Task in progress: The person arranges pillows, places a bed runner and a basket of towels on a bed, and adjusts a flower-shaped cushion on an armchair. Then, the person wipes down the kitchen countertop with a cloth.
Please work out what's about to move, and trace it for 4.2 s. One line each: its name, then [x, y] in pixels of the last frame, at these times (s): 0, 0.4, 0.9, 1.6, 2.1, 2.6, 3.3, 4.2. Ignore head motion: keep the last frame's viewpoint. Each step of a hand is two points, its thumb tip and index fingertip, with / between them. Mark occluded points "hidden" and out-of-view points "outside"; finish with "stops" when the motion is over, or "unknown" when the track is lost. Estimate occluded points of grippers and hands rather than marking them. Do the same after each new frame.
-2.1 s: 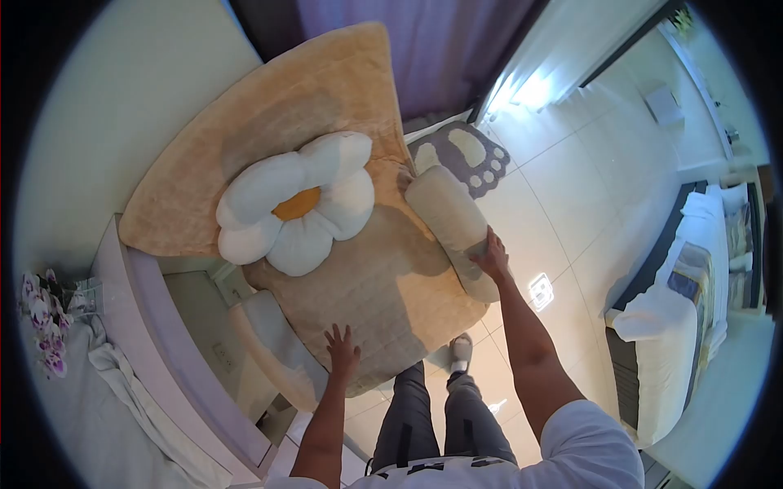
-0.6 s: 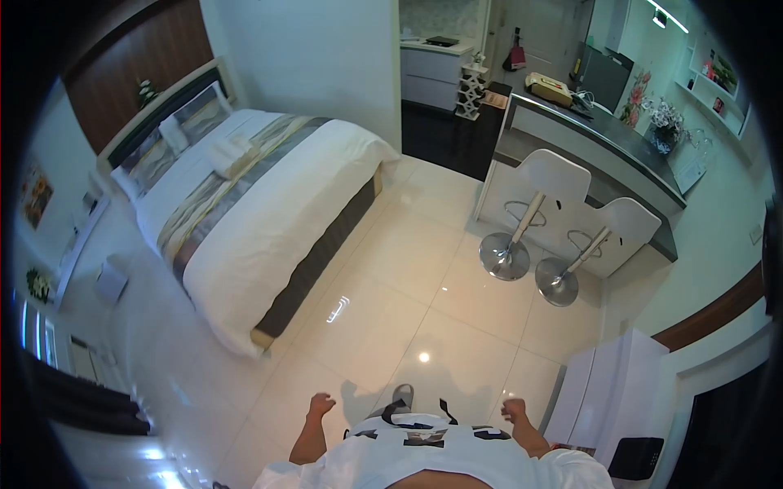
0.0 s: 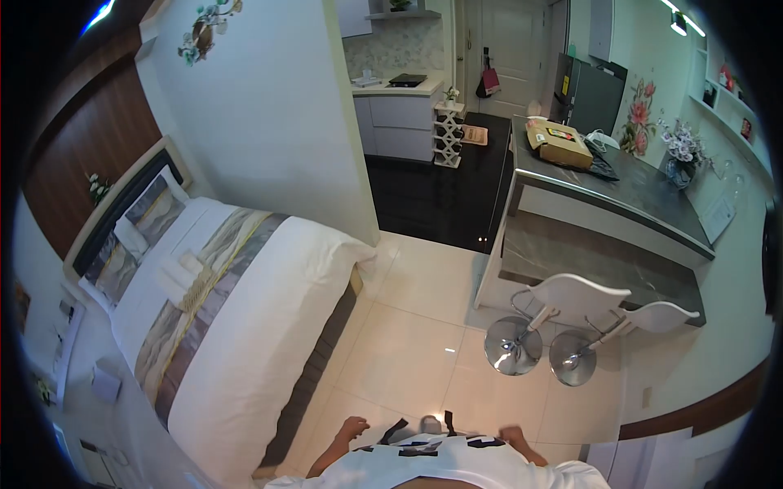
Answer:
left hand: [368, 422]/[368, 416] [333, 328]/[333, 330] [398, 192]/[397, 193] [388, 125]/[388, 126] [368, 103]/[367, 104] [341, 94]/[341, 95] [315, 88]/[315, 87] [318, 77]/[317, 78]
right hand: [497, 428]/[495, 431] [446, 289]/[447, 291] [466, 257]/[467, 258] [420, 138]/[420, 139] [404, 100]/[404, 102] [373, 72]/[374, 71] [374, 76]/[381, 76] [371, 78]/[377, 77]

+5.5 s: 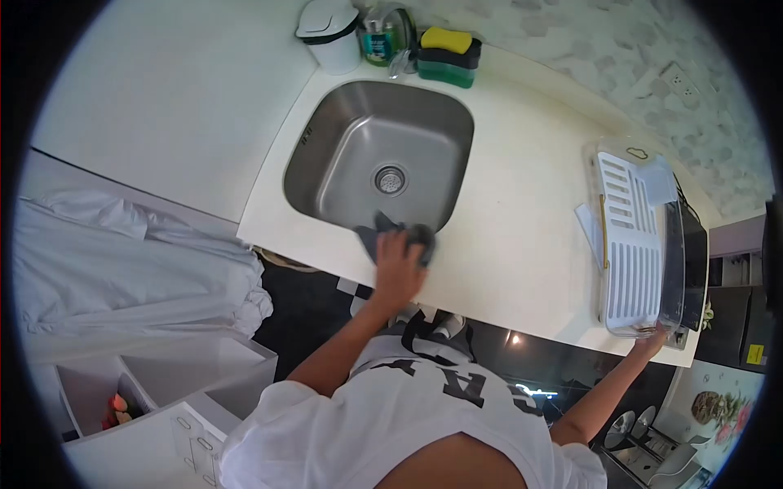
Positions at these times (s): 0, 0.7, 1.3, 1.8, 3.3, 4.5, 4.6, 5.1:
white dish rack with clear lid: [631, 242] [623, 240] [617, 240] [613, 236] [602, 220] stops
dark grey cleaning cloth: [395, 240] [380, 249] [511, 232] [541, 249] [677, 334] [676, 289] [674, 318] [643, 349]
left hand: [422, 267]/[421, 244] [404, 289]/[406, 266] [515, 268]/[528, 252] [533, 256]/[541, 236] [649, 371]/[659, 355] [636, 349]/[645, 321] [636, 348]/[645, 320] [599, 364]/[609, 338]
right hand: [658, 317]/[657, 312] [635, 323]/[643, 325] [627, 322]/[640, 333] [632, 322]/[641, 329] [682, 345]/[679, 321] [681, 283]/[688, 277] [677, 311]/[685, 305] [638, 337]/[654, 325]

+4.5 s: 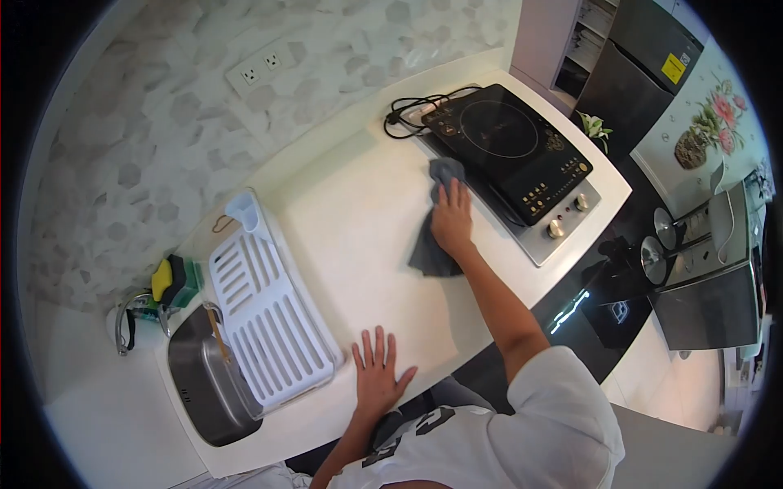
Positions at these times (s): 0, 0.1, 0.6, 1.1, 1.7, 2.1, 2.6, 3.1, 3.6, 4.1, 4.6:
dark grey cleaning cloth: [439, 220] [469, 251] [415, 364] [333, 463] [410, 209] [302, 214] [388, 363] [237, 468] [178, 435] [170, 412] [167, 412]
left hand: [415, 366]/[391, 334] [414, 366]/[389, 335] [372, 423]/[346, 403] [319, 467]/[303, 456] [415, 399]/[402, 366] [414, 399]/[410, 363] [371, 432]/[374, 416] outside/[238, 487] [191, 457]/[177, 449] [191, 438]/[177, 429] [192, 439]/[179, 429]
right hand: [439, 205]/[444, 184] [467, 236]/[473, 214] [391, 363]/[401, 329] [348, 440]/[342, 433] [378, 206]/[408, 178] [291, 216]/[286, 210] [386, 389]/[366, 351] [257, 478]/[246, 477] [179, 424]/[171, 411] [163, 400]/[157, 385] [216, 465]/[208, 461]

